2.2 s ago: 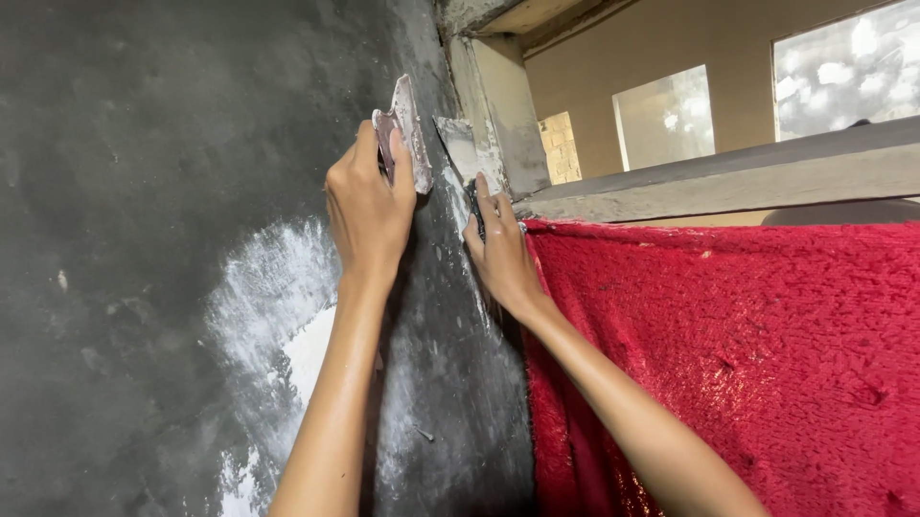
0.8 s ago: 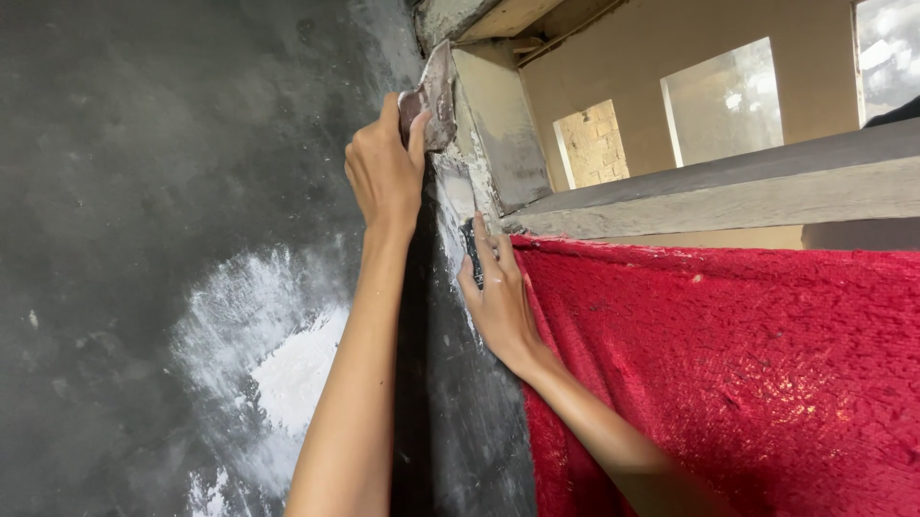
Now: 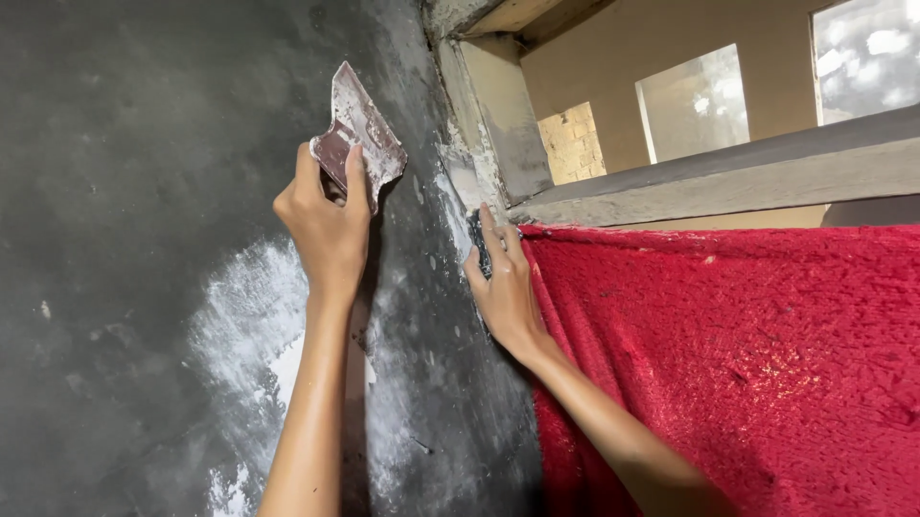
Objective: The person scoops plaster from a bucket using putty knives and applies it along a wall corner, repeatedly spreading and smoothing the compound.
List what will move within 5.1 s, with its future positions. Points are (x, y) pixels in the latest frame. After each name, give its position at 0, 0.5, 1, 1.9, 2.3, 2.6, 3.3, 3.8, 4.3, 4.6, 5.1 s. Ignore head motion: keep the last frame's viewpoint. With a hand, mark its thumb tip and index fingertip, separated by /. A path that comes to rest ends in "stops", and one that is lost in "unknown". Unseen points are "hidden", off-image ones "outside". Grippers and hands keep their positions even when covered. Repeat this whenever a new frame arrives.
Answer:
metal putty knife with black and yellow handle: (471, 211) (467, 234) (468, 223) (472, 224) (464, 208) (466, 220) (461, 213) (464, 218) (504, 312) outside outside
wide maroon plastic scraper: (355, 139) (356, 144) (359, 149) (359, 150) (359, 149) (358, 148) (387, 178) (387, 181) (390, 271) outside outside
left hand: (354, 149)/(340, 152) (352, 156)/(334, 149) (354, 159)/(342, 159) (357, 162)/(339, 159) (356, 162)/(342, 160) (354, 161)/(340, 159) (384, 189)/(372, 188) (382, 194)/(364, 193) (383, 282)/(380, 285) outside outside
right hand: (473, 251)/(486, 204) (469, 276)/(482, 227) (468, 262)/(482, 215) (471, 263)/(486, 217) (465, 243)/(479, 198) (464, 260)/(480, 213) (461, 252)/(475, 208) (467, 257)/(479, 211) (515, 347)/(515, 300) outside outside

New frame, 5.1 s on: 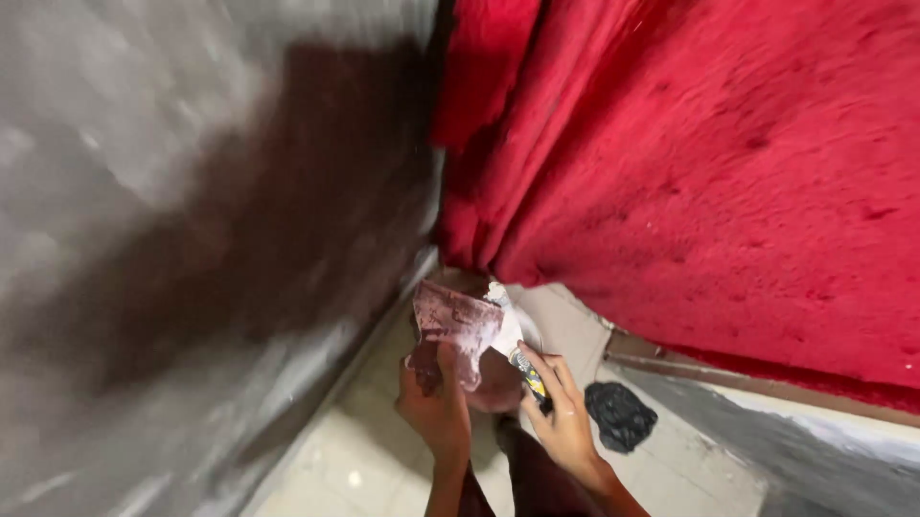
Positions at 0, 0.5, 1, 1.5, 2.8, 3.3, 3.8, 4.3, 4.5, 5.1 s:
metal putty knife with black and yellow handle: (515, 349) (506, 305) (506, 246) (500, 260) (479, 264) (478, 264) (478, 273) (487, 257) (490, 269) (502, 269)
wide maroon plastic scraper: (451, 330) (384, 281) (426, 246) (429, 238) (426, 232) (421, 234) (427, 229) (430, 226) (432, 229) (438, 230)
plaster-coated pink bucket: (493, 359) (493, 359) (495, 239) (496, 230) (493, 232) (488, 233) (495, 232) (499, 232) (499, 236) (504, 238)
left hand: (445, 349)/(438, 350) (393, 290)/(394, 305) (427, 256)/(420, 266) (432, 244)/(426, 248) (426, 239)/(418, 238) (422, 237)/(413, 244) (423, 236)/(415, 240) (426, 234)/(421, 236) (429, 236)/(422, 239) (435, 241)/(430, 246)
right hand: (529, 396)/(523, 348) (519, 338)/(519, 295) (517, 265)/(511, 233) (512, 273)/(501, 250) (490, 276)/(494, 260) (481, 278)/(496, 271) (486, 282)/(490, 268) (489, 264)/(486, 247) (501, 282)/(496, 267) (511, 278)/(495, 261)

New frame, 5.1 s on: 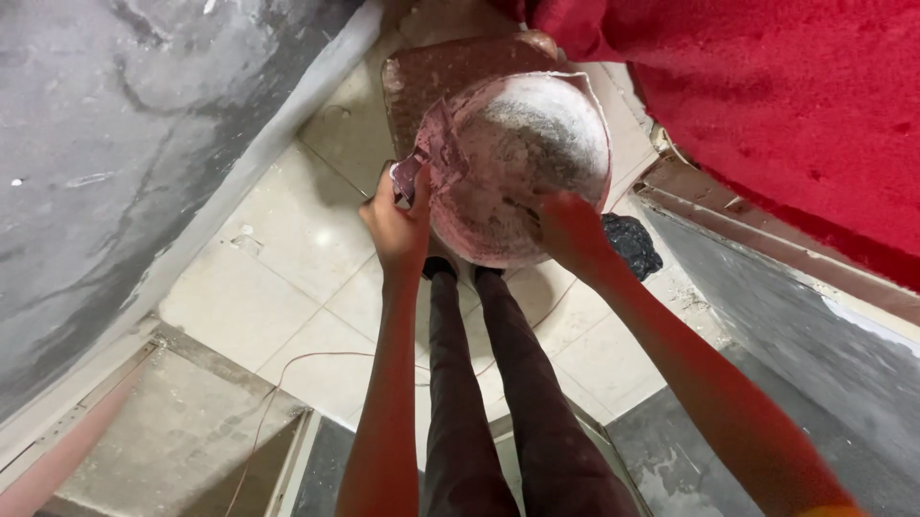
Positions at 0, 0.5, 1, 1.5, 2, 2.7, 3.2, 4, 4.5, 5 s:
metal putty knife with black and yellow handle: (515, 204) (514, 216) (500, 205) (515, 205) (505, 215) (509, 218) (515, 241) (540, 232) hidden hidden
wide maroon plastic scraper: (430, 155) (430, 160) (427, 159) (428, 161) (429, 162) (431, 167) (428, 171) (434, 220) hidden hidden
plaster-coated pink bucket: (516, 169) (518, 175) (520, 171) (520, 174) (522, 175) (524, 178) (520, 183) (517, 309) (517, 309) hidden
left hand: (425, 169)/(419, 176) (424, 171)/(415, 176) (425, 170)/(415, 179) (425, 175)/(415, 181) (427, 174)/(416, 180) (430, 177)/(419, 180) (426, 178)/(418, 181) (430, 242)/(425, 235) outside unknown
right hand: (524, 217)/(507, 193) (521, 224)/(502, 205) (509, 222)/(493, 193) (527, 226)/(512, 188) (509, 232)/(507, 204) (512, 233)/(514, 212) (522, 261)/(522, 234) (563, 262)/(542, 240) outside unknown

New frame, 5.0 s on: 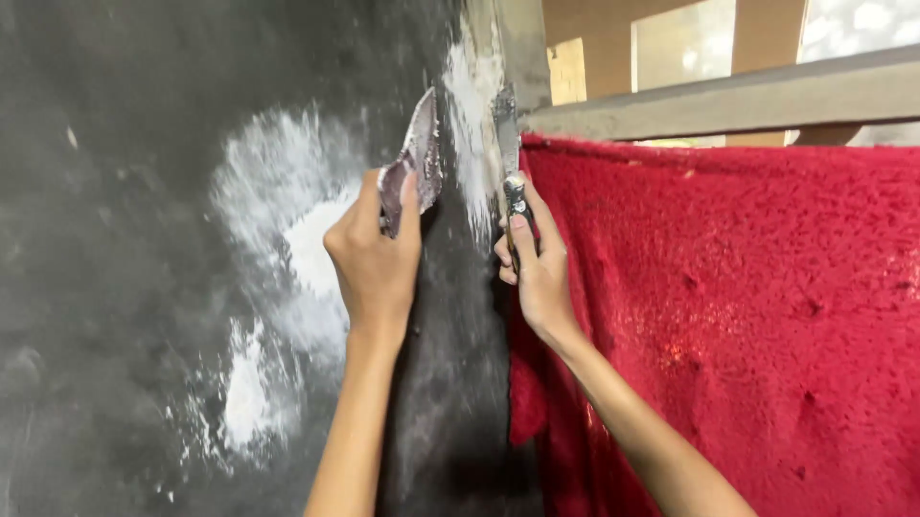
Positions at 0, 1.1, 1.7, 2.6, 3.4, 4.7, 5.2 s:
metal putty knife with black and yellow handle: (512, 175) (457, 63) (457, 63) (463, 75) (474, 103) (443, 95) (440, 126)
wide maroon plastic scraper: (413, 164) outside outside outside outside (354, 39) (353, 58)
left hand: (406, 182)/(391, 171) outside outside outside outside (345, 44)/(330, 51) (348, 68)/(335, 77)
right hand: (514, 218)/(519, 178) (458, 101)/(474, 57) (454, 98)/(471, 53) (459, 111)/(474, 62) (468, 134)/(487, 91) (443, 131)/(458, 91) (439, 163)/(457, 116)

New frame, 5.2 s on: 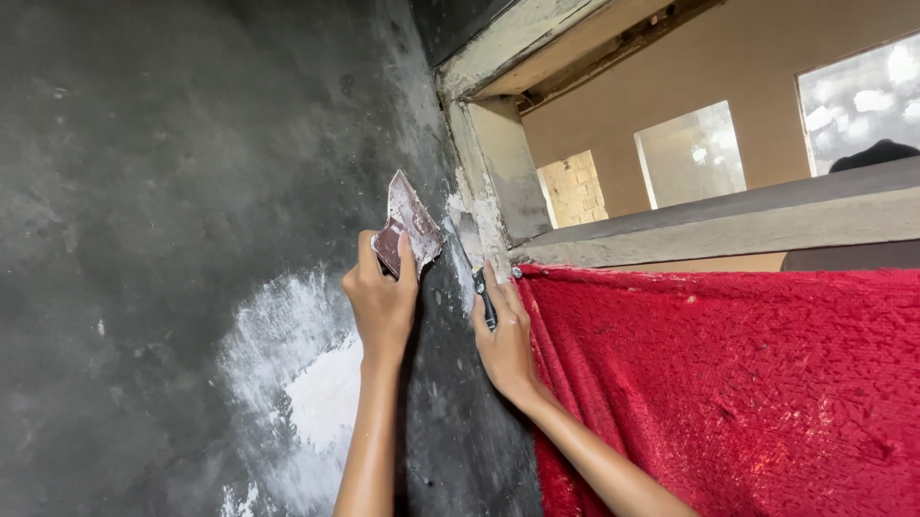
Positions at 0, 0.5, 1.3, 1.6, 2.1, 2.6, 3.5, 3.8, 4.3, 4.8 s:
metal putty knife with black and yellow handle: (476, 270) (472, 252) (467, 236) (466, 242) (470, 227) (469, 238) outside outside outside outside
wide maroon plastic scraper: (407, 228) (408, 233) (411, 237) (411, 235) (409, 239) (412, 248) outside outside outside outside
left hand: (403, 237)/(392, 244) (404, 239)/(392, 249) (406, 244)/(394, 253) (407, 243)/(394, 251) (406, 247)/(394, 254) (409, 254)/(395, 262) outside outside outside outside
right hand: (478, 302)/(490, 260) (471, 275)/(485, 238) (466, 263)/(480, 227) (465, 269)/(480, 232) (472, 254)/(483, 216) (469, 265)/(479, 230) outside/(534, 510) outside outside outside

